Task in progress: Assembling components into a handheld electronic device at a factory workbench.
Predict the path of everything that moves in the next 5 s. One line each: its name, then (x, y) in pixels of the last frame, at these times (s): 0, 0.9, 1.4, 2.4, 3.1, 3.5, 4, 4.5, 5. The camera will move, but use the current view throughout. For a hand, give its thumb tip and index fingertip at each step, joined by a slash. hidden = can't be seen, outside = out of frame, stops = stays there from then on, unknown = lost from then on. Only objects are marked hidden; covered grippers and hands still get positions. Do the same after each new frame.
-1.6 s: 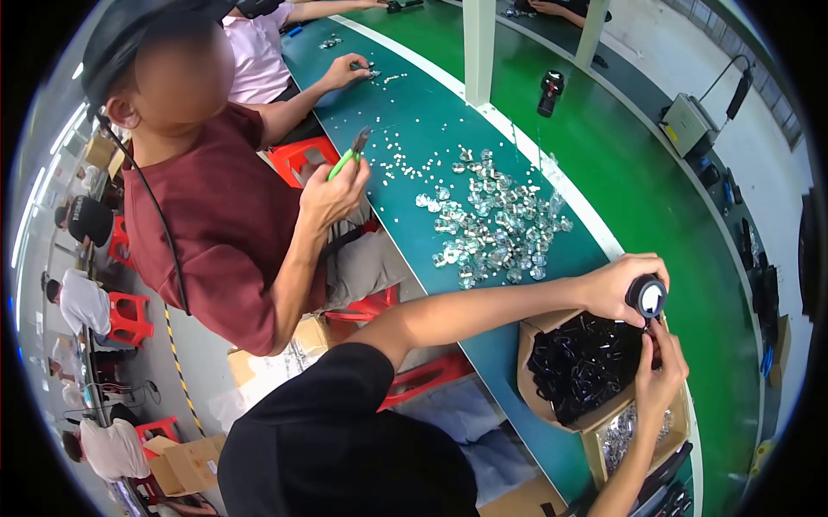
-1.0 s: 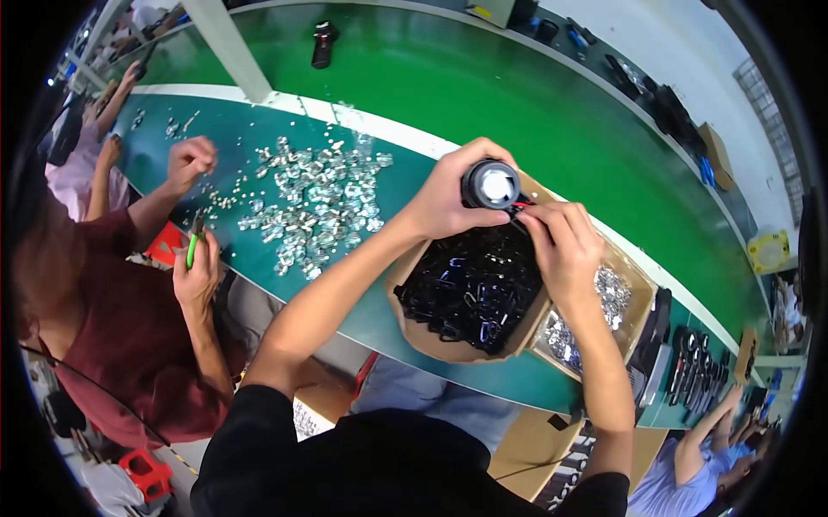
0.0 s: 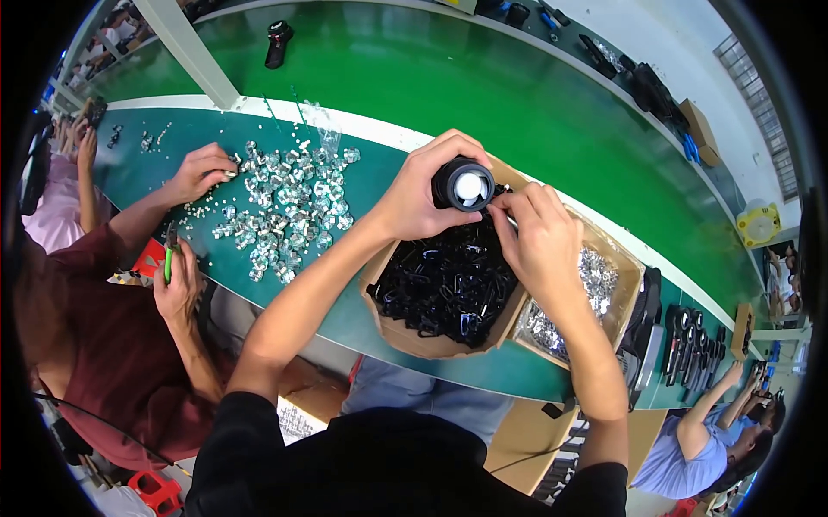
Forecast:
black handheld fan: (481, 194) (490, 203) (485, 194) (484, 203) (527, 155) (557, 118) (537, 125) stops
black handheld fan: hidden hidden hidden hidden hidden (687, 347) (689, 346) (682, 341) (739, 223)
left hand: (476, 219)/(486, 167) (484, 214)/(492, 172) (477, 215)/(483, 161) (471, 221)/(485, 161) (474, 186)/(449, 97) (451, 171)/(454, 121) (425, 159)/(436, 115) (511, 99)/(533, 60) (585, 89)/(589, 45)
right hand: (496, 211)/(503, 209) (518, 223)/(518, 207) (499, 210)/(509, 207) (507, 211)/(522, 194) (531, 174)/(526, 162) (552, 129)/(557, 140) (676, 318)/(683, 319) (657, 349)/(675, 347) (617, 261)/(656, 226)

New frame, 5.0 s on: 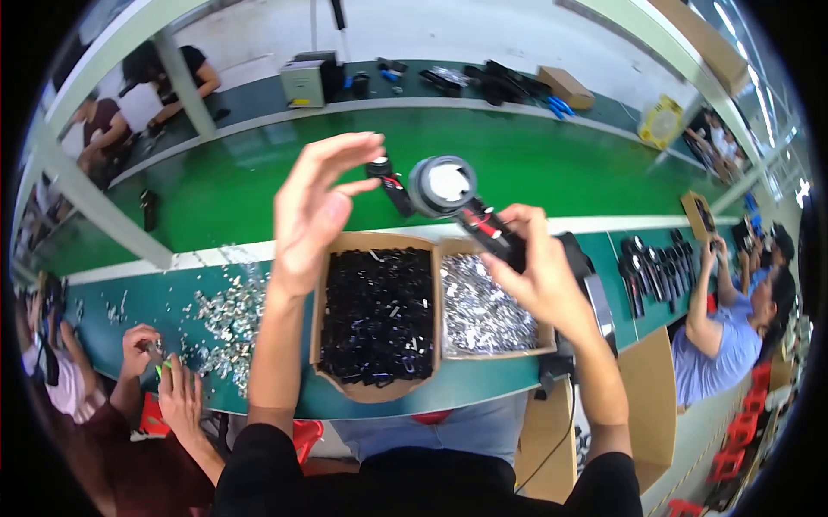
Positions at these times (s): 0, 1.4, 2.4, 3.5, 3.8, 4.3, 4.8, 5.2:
black handheld fan: (468, 209) (340, 202) (224, 216) (293, 229) (287, 224) (279, 218) (348, 219) (376, 226)
left hand: (343, 195)/(362, 136) (318, 138)/(394, 166) (359, 156)/(356, 169) (387, 188)/(396, 210) (392, 196)/(389, 203) (382, 177)/(390, 200) (368, 173)/(383, 214) (379, 185)/(392, 214)
right hand: (488, 260)/(509, 214) (390, 181)/(387, 174) (421, 265)/(420, 253) (429, 233)/(422, 216) (430, 222)/(430, 205) (431, 218)/(419, 202) (424, 233)/(409, 208) (431, 250)/(421, 233)

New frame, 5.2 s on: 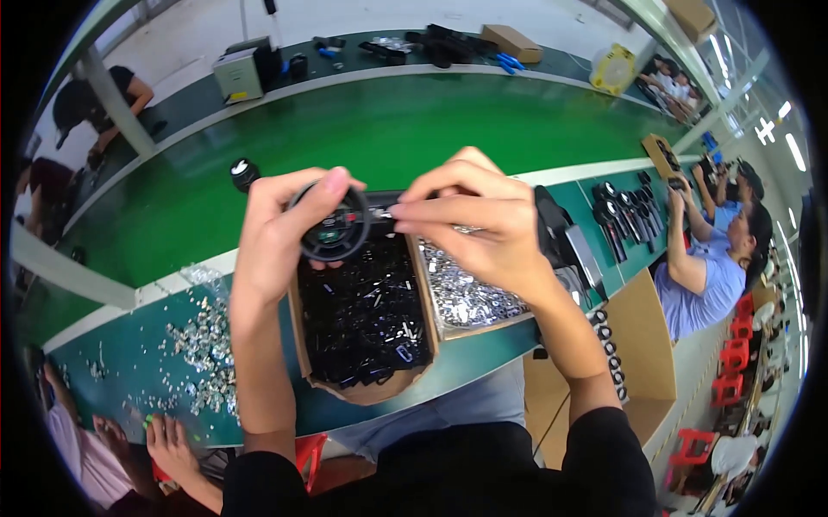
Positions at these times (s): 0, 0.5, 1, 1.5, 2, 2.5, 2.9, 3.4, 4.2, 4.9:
black handheld fan: (360, 217) (365, 213) (365, 214) (371, 220) (372, 212) (386, 206) (381, 213) (377, 206) (388, 204) (418, 213)
left hand: (343, 165)/(360, 196) (348, 165)/(360, 203) (352, 168)/(361, 198) (359, 177)/(360, 203) (370, 220)/(375, 179) (379, 231)/(378, 166) (382, 239)/(378, 173) (385, 237)/(370, 163) (391, 255)/(329, 200) (408, 242)/(435, 170)
right hand: (413, 229)/(400, 212) (400, 235)/(388, 213) (396, 233)/(385, 215) (409, 234)/(395, 219) (397, 243)/(400, 239) (404, 221)/(412, 191) (396, 244)/(412, 223) (410, 236)/(406, 205) (459, 263)/(456, 252) (487, 215)/(483, 188)

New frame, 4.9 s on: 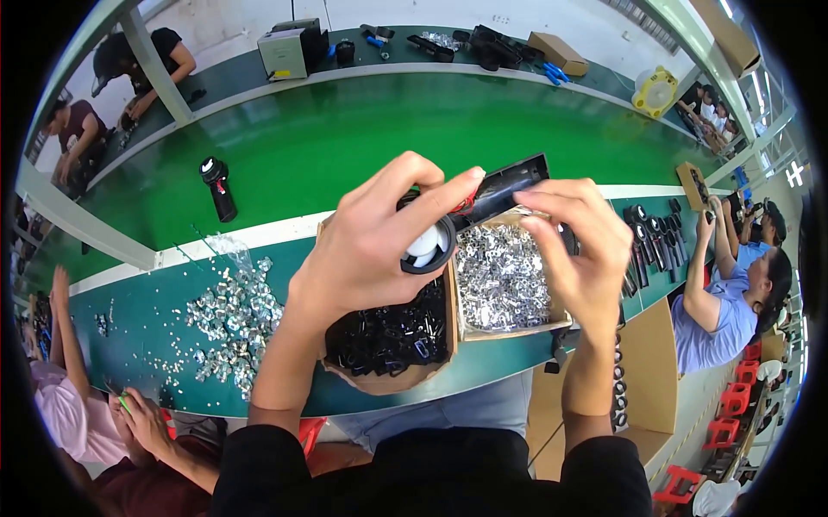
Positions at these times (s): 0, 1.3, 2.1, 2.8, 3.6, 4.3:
black handheld fan: (459, 211) (453, 209) (437, 252) (459, 275) (453, 269) (446, 132)
small silver button piece: hidden (498, 211) (465, 240) (463, 262) (465, 259) hidden
left hand: (444, 238)/(482, 170) (457, 241)/(457, 221) (447, 281)/(453, 254) (444, 310)/(448, 285) (439, 305)/(444, 277) (402, 198)/(359, 97)
right hand: (525, 222)/(525, 194) (501, 223)/(505, 191) (483, 263)/(487, 247) (507, 283)/(501, 269) (502, 282)/(508, 241) (434, 155)/(448, 143)

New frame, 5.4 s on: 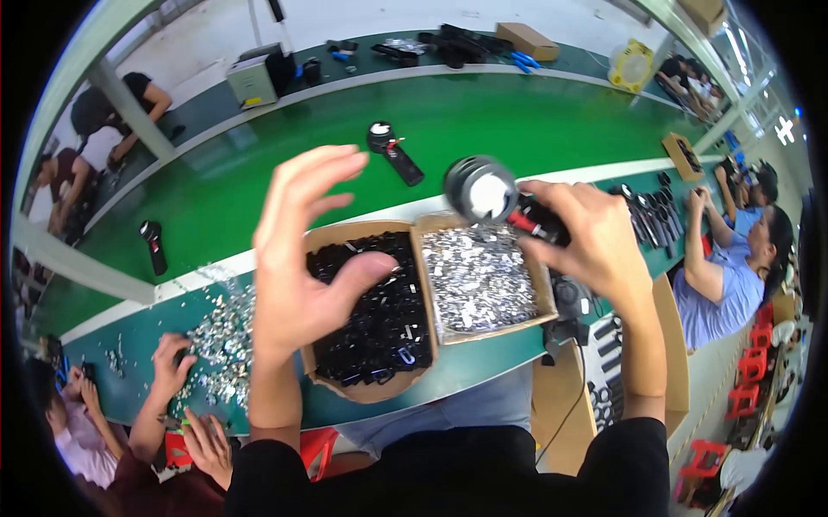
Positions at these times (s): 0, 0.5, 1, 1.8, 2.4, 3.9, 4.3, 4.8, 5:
black handheld fan: (505, 202) (241, 317) (251, 305) (233, 324) (220, 290) (194, 266) (183, 266) stops
left hand: (391, 255)/(355, 160) (351, 229)/(354, 221) (350, 216)/(350, 214) (341, 196)/(347, 215) (382, 254)/(339, 153) (319, 169)/(314, 176) (319, 171)/(307, 162) (325, 169)/(312, 168) (323, 170)/(304, 158)
right hand: (537, 242)/(535, 191) (423, 279)/(398, 256) (422, 263)/(409, 249) (398, 249)/(392, 235) (392, 155)/(373, 182) (378, 234)/(370, 210) (376, 200)/(365, 180) (372, 182)/(378, 160) (369, 182)/(380, 159)

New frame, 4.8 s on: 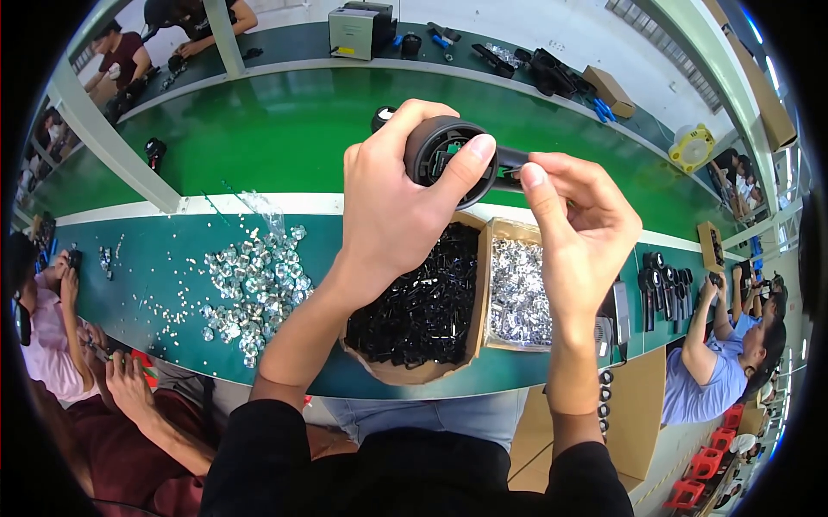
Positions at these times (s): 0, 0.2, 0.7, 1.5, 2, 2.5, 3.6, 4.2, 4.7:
black handheld fan: (476, 164) (482, 163) (489, 162) (487, 175) (478, 171) (494, 177) (483, 196) (487, 208) (494, 196)
left hand: (489, 142)/(461, 135) (492, 142)/(462, 123) (486, 147)/(462, 125) (494, 170)/(479, 118) (483, 198)/(481, 100) (486, 199)/(488, 99) (487, 216)/(486, 160) (475, 213)/(489, 172) (479, 220)/(485, 159)
right hand: (518, 173)/(530, 156) (520, 172)/(533, 156) (524, 170)/(541, 161) (494, 197)/(479, 184) (486, 209)/(474, 179) (492, 206)/(478, 178) (504, 240)/(511, 203) (517, 256)/(518, 253) (535, 244)/(537, 240)

